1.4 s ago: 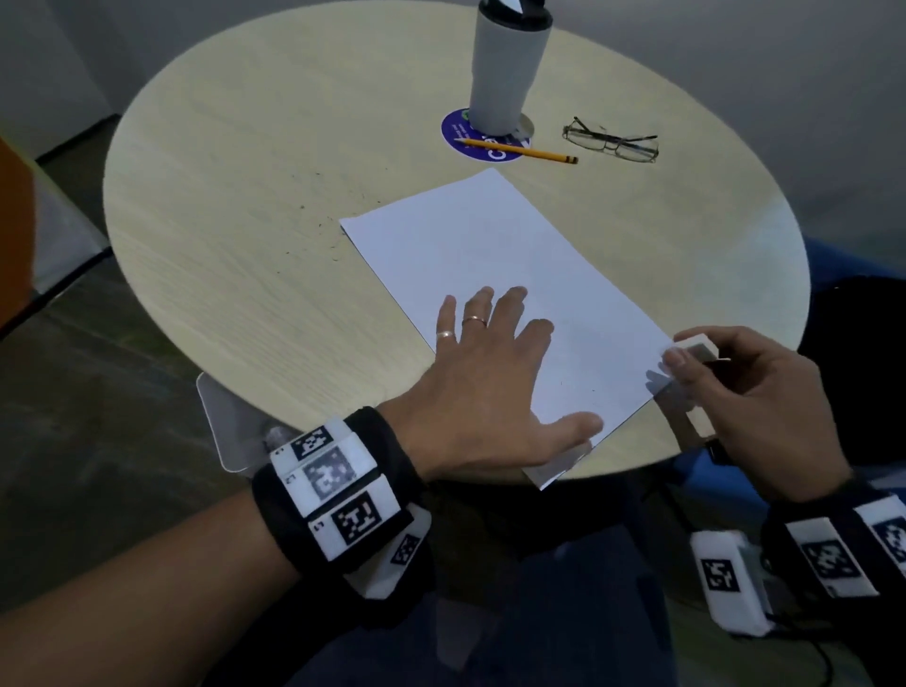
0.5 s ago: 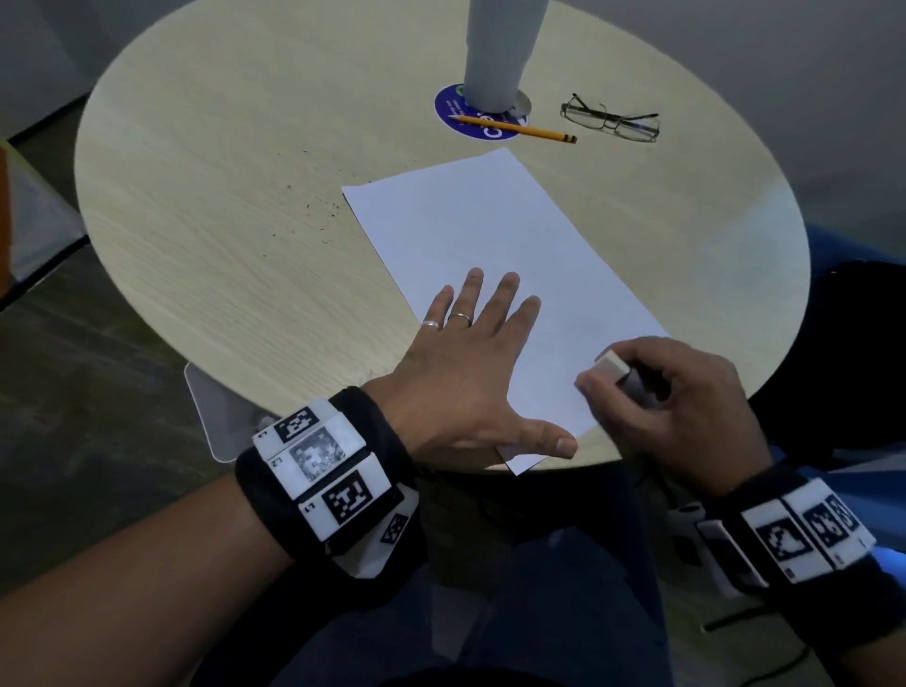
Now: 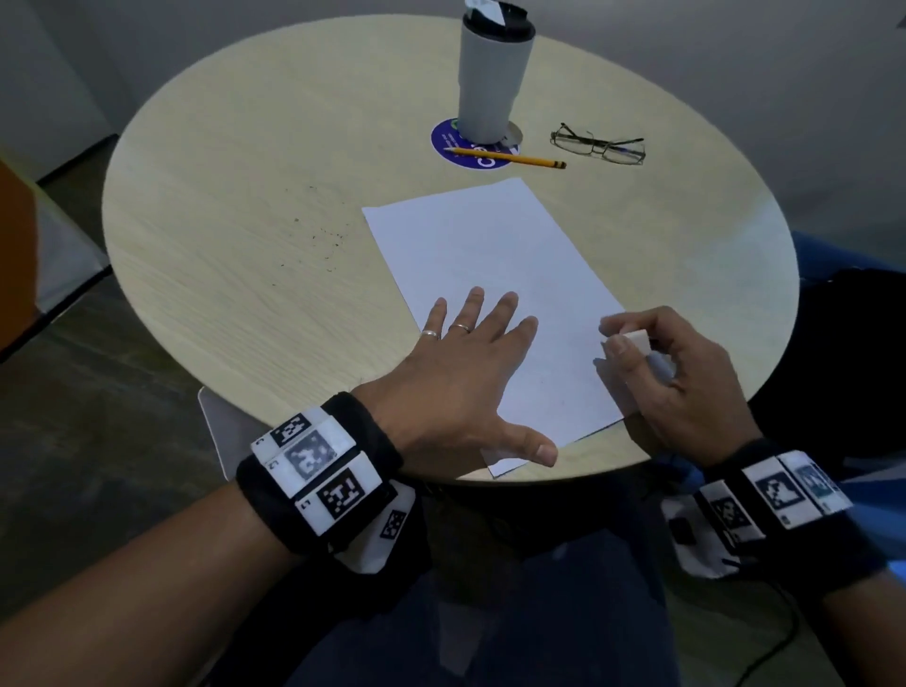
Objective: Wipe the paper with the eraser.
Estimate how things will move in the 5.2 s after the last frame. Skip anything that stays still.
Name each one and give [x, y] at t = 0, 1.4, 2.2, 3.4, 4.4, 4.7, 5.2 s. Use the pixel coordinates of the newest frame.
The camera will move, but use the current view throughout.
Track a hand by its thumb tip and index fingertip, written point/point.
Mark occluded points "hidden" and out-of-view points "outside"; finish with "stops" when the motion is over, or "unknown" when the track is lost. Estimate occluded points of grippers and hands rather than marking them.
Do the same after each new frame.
white eraser: [634, 343] [673, 349] [598, 386] [637, 393] [608, 384] [588, 374] [626, 373]
white sheet of paper: [512, 303] [572, 294] [547, 285] stops
left hand: [560, 454]/[532, 315] [573, 413]/[516, 319] [538, 377]/[534, 362] [541, 379]/[538, 332] stops
right hand: [615, 339]/[616, 342] [649, 345]/[664, 354] [578, 396]/[586, 384] [614, 402]/[623, 404] [588, 398]/[594, 400] [570, 382]/[574, 380] [604, 385]/[609, 395]

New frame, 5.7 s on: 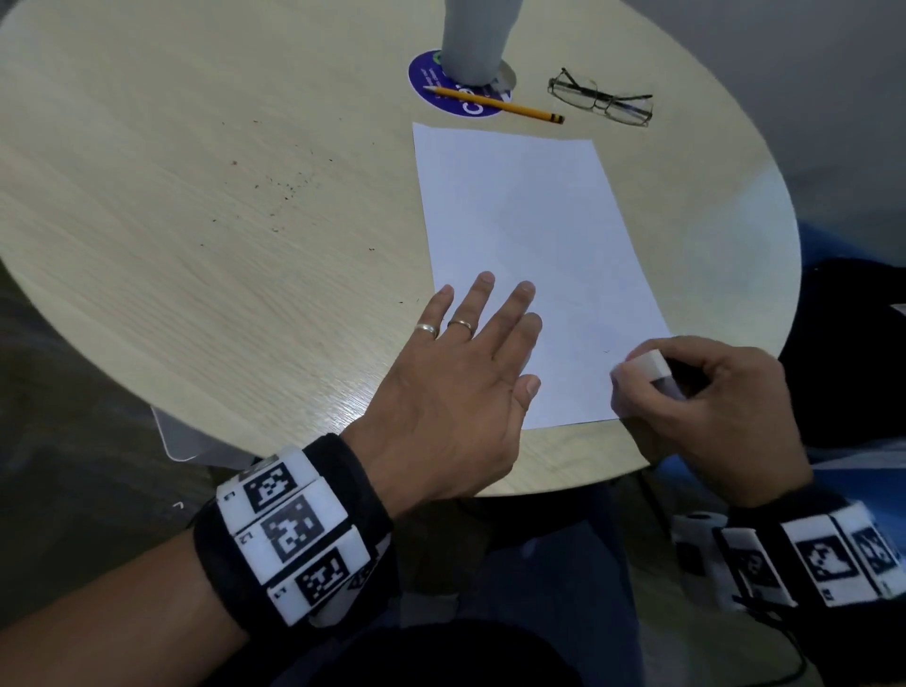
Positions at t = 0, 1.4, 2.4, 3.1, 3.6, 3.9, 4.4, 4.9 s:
white eraser: [650, 367] [656, 350] [682, 335] [688, 334] [690, 335] [686, 337] [682, 339] [661, 367]
white sheet of paper: [532, 266] [532, 266] [532, 266] [532, 266] [532, 266] [532, 266] [532, 266] [585, 279]
left hand: [525, 376]/[525, 319] [526, 378]/[528, 323] [609, 408]/[546, 280] [640, 414]/[605, 293] [544, 337]/[475, 226] [611, 483]/[620, 372] [594, 464]/[581, 341] [575, 409]/[478, 285]
right hand: [624, 371]/[628, 383] [637, 348]/[641, 359] [661, 343]/[665, 340] [665, 343]/[672, 343] [665, 342]/[675, 342] [664, 344]/[672, 338] [659, 345]/[669, 344] [636, 379]/[652, 377]

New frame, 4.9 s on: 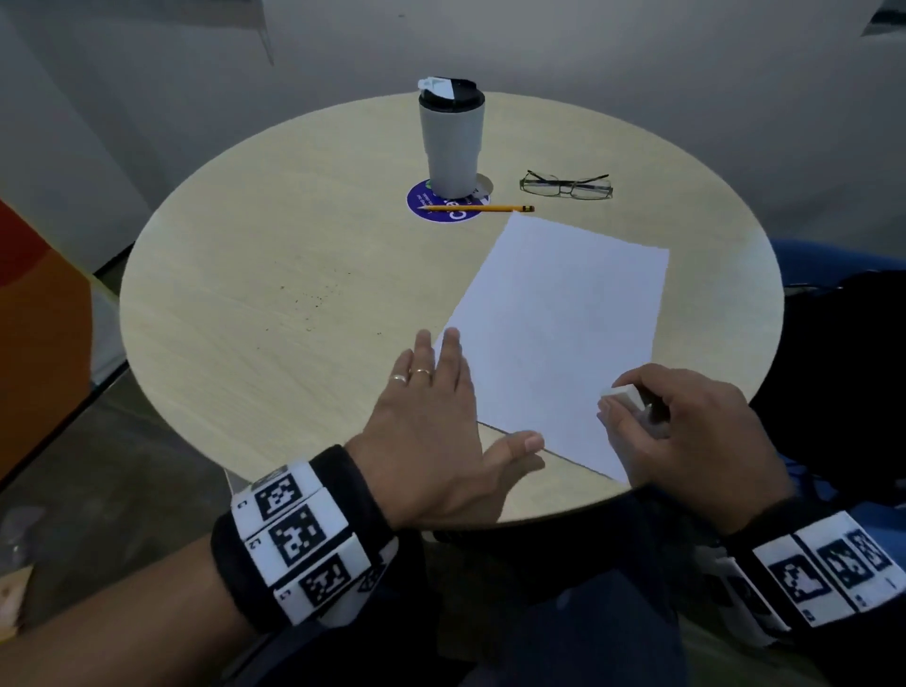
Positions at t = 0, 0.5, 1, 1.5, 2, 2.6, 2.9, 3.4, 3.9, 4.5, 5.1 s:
white eraser: [624, 398] [552, 399] [462, 374] [446, 401] [417, 387] [414, 400] [413, 406] [411, 416] [480, 422] [450, 418] [449, 422]
white sheet of paper: [561, 333] [561, 366] [537, 378] stops
left hand: [538, 440]/[460, 351] [488, 444]/[427, 358] [444, 461]/[403, 340] [446, 456]/[396, 332] [443, 451]/[391, 331] [437, 450]/[388, 327] [440, 454]/[389, 328] [438, 453]/[387, 327] [447, 485]/[407, 349] [453, 485]/[408, 339] [462, 461]/[414, 346]
right hand: [605, 411]/[618, 408] [551, 418]/[547, 397] [466, 391]/[460, 375] [456, 417]/[439, 419] [433, 395]/[421, 403] [440, 395]/[423, 395] [428, 381]/[413, 384] [443, 430]/[428, 430] [467, 424]/[475, 432] [442, 424]/[445, 436] [441, 434]/[454, 449]

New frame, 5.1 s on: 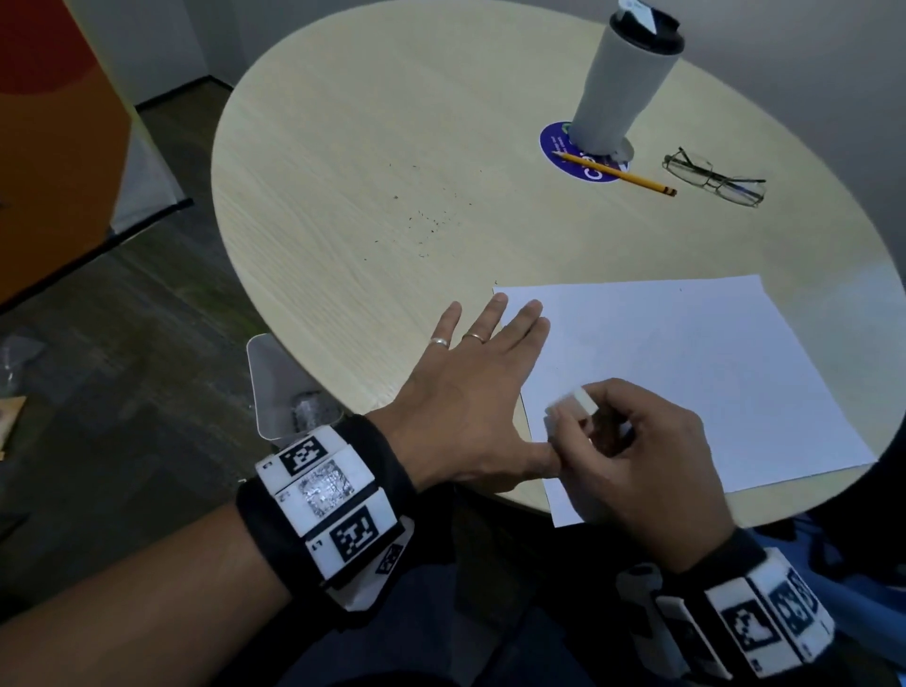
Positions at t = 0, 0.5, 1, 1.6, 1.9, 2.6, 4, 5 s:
white eraser: [573, 405] [634, 392] [597, 402] [612, 390] [627, 388] [587, 402] [572, 373] [585, 333]
right hand: [559, 414]/[574, 435] [618, 398]/[639, 423] [579, 408]/[600, 430] [593, 394]/[616, 420] [608, 391]/[625, 410] [578, 411]/[597, 417] [570, 384]/[587, 389] [575, 341]/[589, 350]

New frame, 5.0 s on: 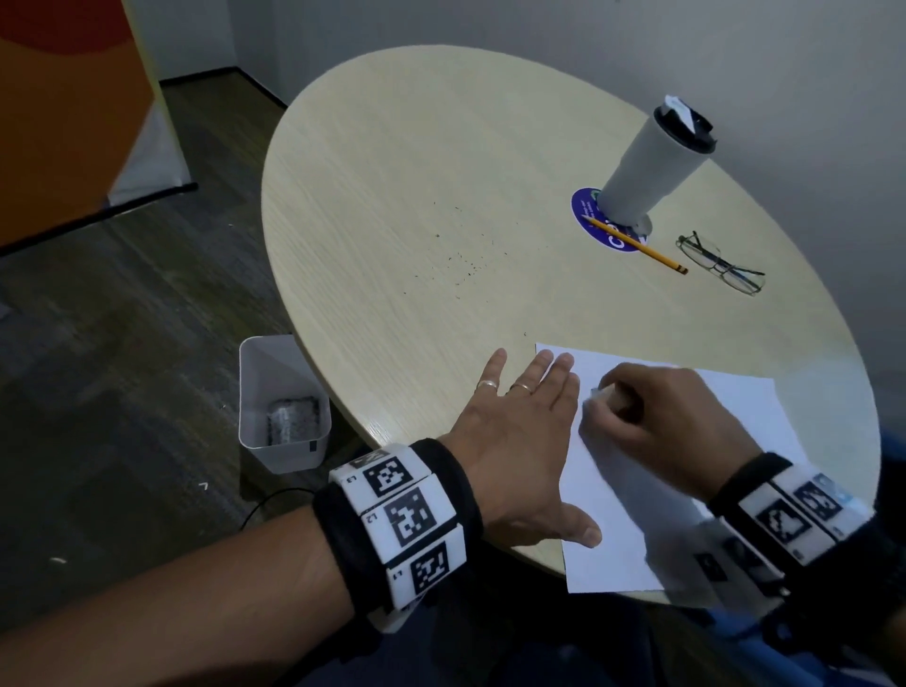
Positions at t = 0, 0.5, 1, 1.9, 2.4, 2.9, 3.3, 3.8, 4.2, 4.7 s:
white eraser: [606, 397] [650, 399] [706, 484] [728, 497] [709, 490] [713, 499] [715, 504] [712, 503] [712, 503] [692, 496]
left hand: [602, 524]/[574, 367] [602, 530]/[577, 369] [639, 639]/[667, 499] [607, 410]/[585, 315] [573, 386]/[542, 289] [675, 464]/[692, 386] [657, 388]/[630, 297] [656, 390]/[628, 304] [582, 443]/[556, 331] [625, 554]/[594, 394]
right hand: [595, 403]/[607, 414] [634, 397]/[644, 420] [713, 478]/[701, 506] [709, 478]/[699, 504] [694, 476]/[691, 505] [699, 480]/[699, 510] [704, 482]/[708, 513] [700, 483]/[706, 514] [699, 485]/[704, 516] [668, 496]/[677, 504]

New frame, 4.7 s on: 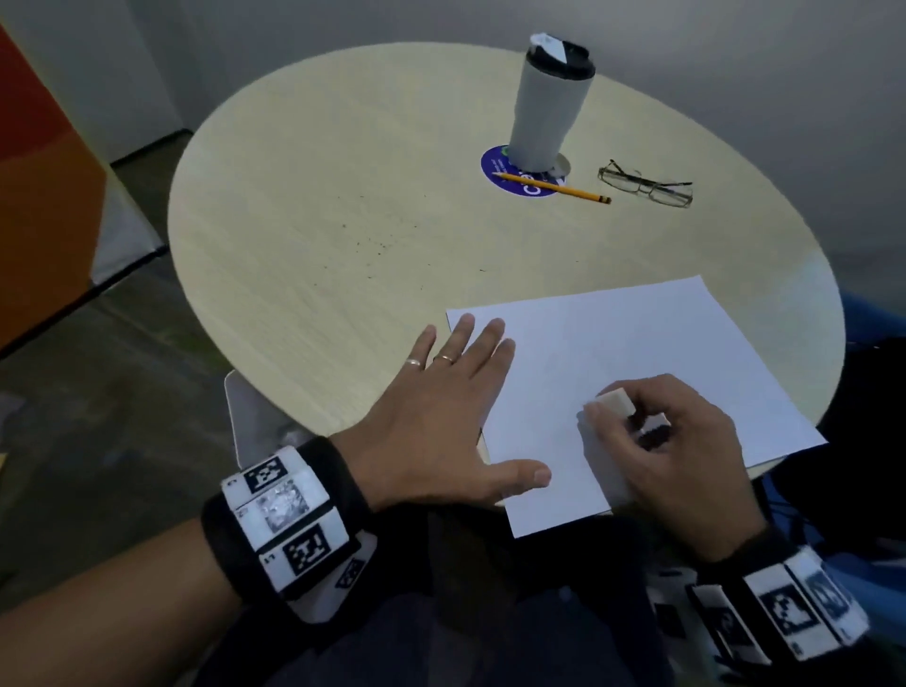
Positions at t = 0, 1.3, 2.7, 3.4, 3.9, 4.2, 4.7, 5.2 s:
white eraser: [613, 405] [584, 408] [574, 413] [550, 414] [591, 393] [598, 384] [568, 390] [578, 384]
left hand: [549, 473]/[507, 334] [580, 485]/[520, 343] [578, 492]/[525, 344] [574, 491]/[525, 344] [592, 497]/[529, 343] stops
right hand: [593, 412]/[600, 416] [569, 413]/[573, 427] [562, 417]/[571, 434] [540, 420]/[554, 441] [581, 395]/[594, 419] [586, 387]/[597, 408] [557, 399]/[566, 416] [568, 390]/[575, 407]

